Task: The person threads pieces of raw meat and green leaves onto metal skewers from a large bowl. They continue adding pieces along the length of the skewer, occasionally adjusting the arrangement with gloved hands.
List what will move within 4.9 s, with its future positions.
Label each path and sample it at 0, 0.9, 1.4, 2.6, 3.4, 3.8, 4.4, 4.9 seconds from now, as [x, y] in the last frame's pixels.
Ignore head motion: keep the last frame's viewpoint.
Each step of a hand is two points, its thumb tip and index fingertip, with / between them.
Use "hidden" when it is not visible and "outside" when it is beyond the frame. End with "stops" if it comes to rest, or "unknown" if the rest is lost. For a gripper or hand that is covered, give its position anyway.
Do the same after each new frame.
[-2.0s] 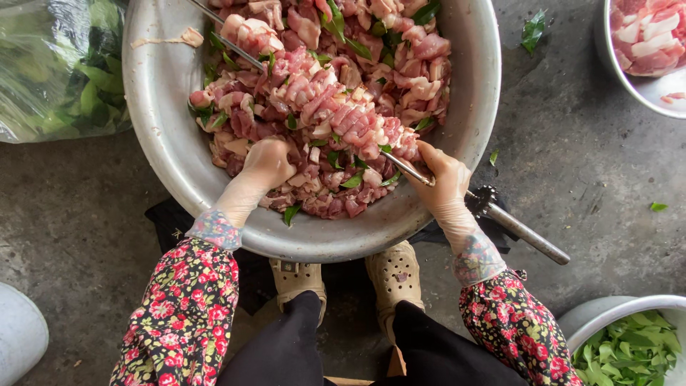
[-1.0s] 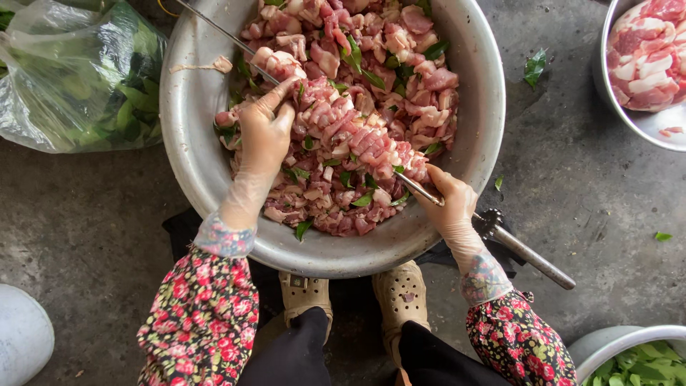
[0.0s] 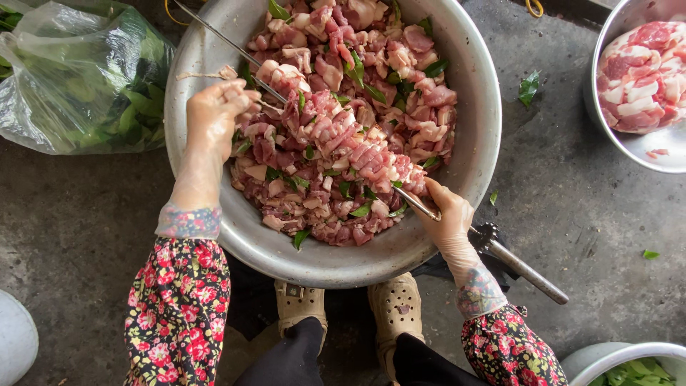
pronged metal skewer loaded with meat: [372, 162] [365, 165] [354, 167] [383, 148] [376, 174] [359, 185] stops
small green leaf: [301, 101] [289, 106] [281, 112] hidden hidden hidden hidden hidden
thin raw meat piece: [249, 102] [280, 109] hidden hidden hidden hidden hidden hidden
left hand: [245, 98]/[244, 82] [280, 121]/[287, 105] [269, 100]/[280, 98] [335, 125]/[343, 120] [394, 125]/[394, 118] [397, 149]/[389, 140] [387, 154]/[384, 148] [383, 157]/[377, 149]
right hand: [411, 196]/[424, 179] [406, 202]/[417, 184] [390, 202]/[405, 189] [415, 180]/[429, 159] [393, 149]/[419, 136] [381, 176]/[400, 162] [385, 200]/[390, 183] [387, 193]/[400, 181]

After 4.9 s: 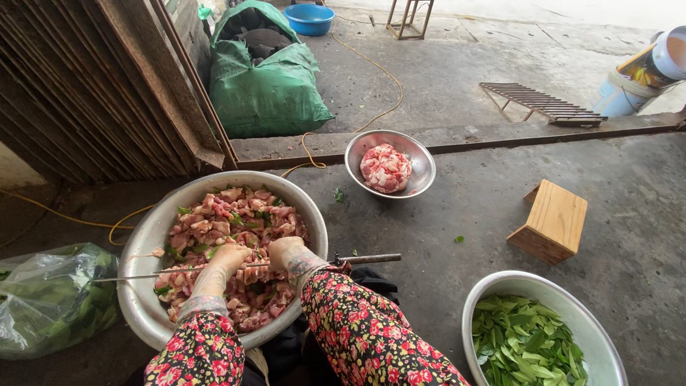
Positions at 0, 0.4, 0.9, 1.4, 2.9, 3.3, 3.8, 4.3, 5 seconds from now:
pronged metal skewer loaded with meat: [252, 271] [256, 273] [255, 268] [254, 276] [294, 229] [296, 239] [287, 246] [275, 273] [278, 272]
left hand: [257, 246]/[257, 248] [256, 238]/[256, 240] [200, 244]/[205, 248] [179, 302]/[186, 304] [264, 268]/[255, 258] [222, 315]/[221, 318] [304, 295]/[305, 290] [197, 338]/[191, 327] [248, 321]/[245, 320]
right hand: [271, 266]/[279, 260] [267, 259]/[276, 257] [292, 248]/[292, 242] [296, 270]/[298, 265] [328, 244]/[333, 247] [340, 247]/[335, 262] [328, 253]/[327, 261] [311, 272]/[314, 279] [315, 277]/[320, 278]

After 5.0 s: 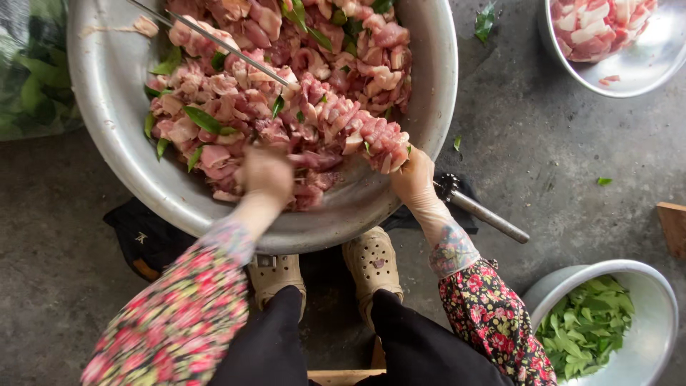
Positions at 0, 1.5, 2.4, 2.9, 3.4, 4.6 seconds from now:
pronged metal skewer loaded with meat: [338, 118] [325, 124] stops
long green leaf: hidden hidden [161, 65] [160, 41] [157, 55] [203, 75]
left hand: [282, 164]/[277, 158] [167, 57]/[171, 30] [206, 93]/[198, 79] [146, 48]/[152, 39] [146, 46]/[144, 36] [159, 58]/[161, 45]
right hand: [390, 150]/[394, 152] [379, 150]/[385, 132] [378, 156]/[382, 135] [379, 154]/[381, 133] [377, 154]/[382, 133] [377, 150]/[383, 128]

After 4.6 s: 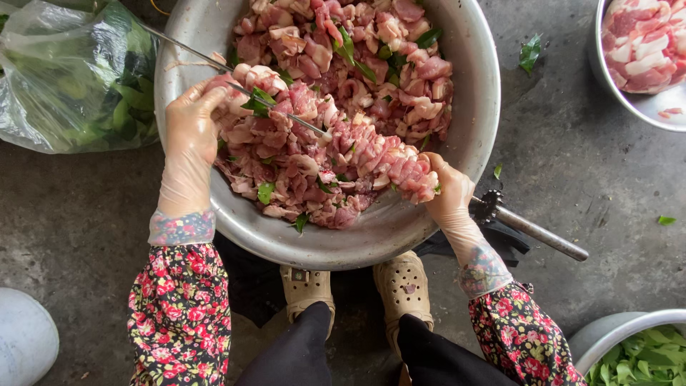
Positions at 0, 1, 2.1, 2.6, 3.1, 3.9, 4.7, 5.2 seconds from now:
pale raw meat piece: [222, 92] [226, 84] [312, 118] [326, 111] [325, 113] hidden hidden hidden
pink raw meat piece: hidden hidden hidden hidden [265, 123] [210, 84] [211, 72] [232, 75]
left hand: [224, 89]/[226, 78] [228, 84]/[222, 62] [299, 105]/[316, 110] [264, 130]/[258, 122] [270, 136]/[263, 114] [218, 84]/[218, 75] [213, 75]/[208, 66] [233, 84]/[228, 64]

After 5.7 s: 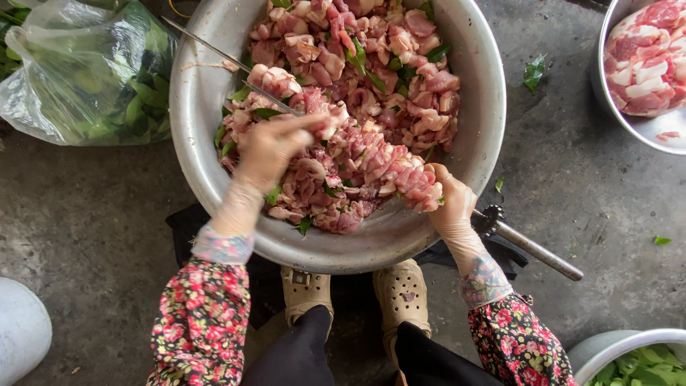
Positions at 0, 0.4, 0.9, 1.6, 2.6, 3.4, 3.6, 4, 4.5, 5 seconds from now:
pointed green leaf: [265, 113] [259, 105] [249, 81] [267, 100] [270, 100] [307, 129] [304, 133] [305, 133] [307, 130] [304, 136]
raw meat slice: hidden hidden hidden [266, 135] [238, 87] [311, 112] [310, 117] hidden hidden hidden
fatty raw meat piece: hidden hidden hidden hidden hidden hidden [276, 137] [237, 100] [282, 104] [298, 124]
left hand: [305, 137]/[313, 120] [249, 107]/[250, 101] [245, 83]/[241, 78] [272, 136]/[267, 126] [238, 75]/[237, 70] [290, 144]/[286, 142] [288, 141]/[283, 138] [235, 99]/[240, 95] [286, 115]/[296, 94] [270, 149]/[267, 145]

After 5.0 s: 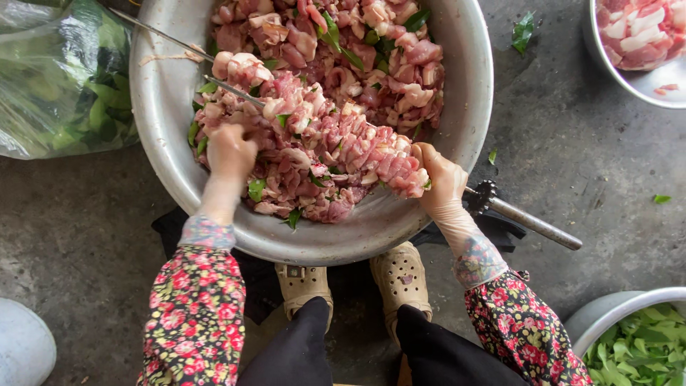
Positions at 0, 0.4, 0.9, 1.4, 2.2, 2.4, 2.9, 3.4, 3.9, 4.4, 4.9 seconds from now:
pointed green leaf: [282, 120] [287, 118] [288, 118] [288, 119] [284, 120] [286, 124] [288, 125] [288, 127] [289, 126] [286, 131] [287, 133]
pink raw meat piece: [244, 131] [205, 84] [216, 70] [203, 71] [209, 75] [211, 85] [270, 114] hidden hidden hidden hidden
dark green leaf: hidden hidden hidden hidden hidden hidden hidden [201, 79] [229, 80] stops
dark pink raw meat slice: hidden hidden hidden hidden hidden hidden hidden hidden [255, 144] [241, 121] [247, 129]
left hand: [251, 137]/[247, 134] [211, 88]/[211, 72] [211, 79]/[207, 60] [183, 70]/[199, 62] [212, 78]/[216, 63] [214, 85]/[219, 70] [256, 158]/[252, 138] [196, 80]/[192, 77] [264, 147]/[262, 137] [225, 122]/[229, 117] [211, 118]/[209, 107]

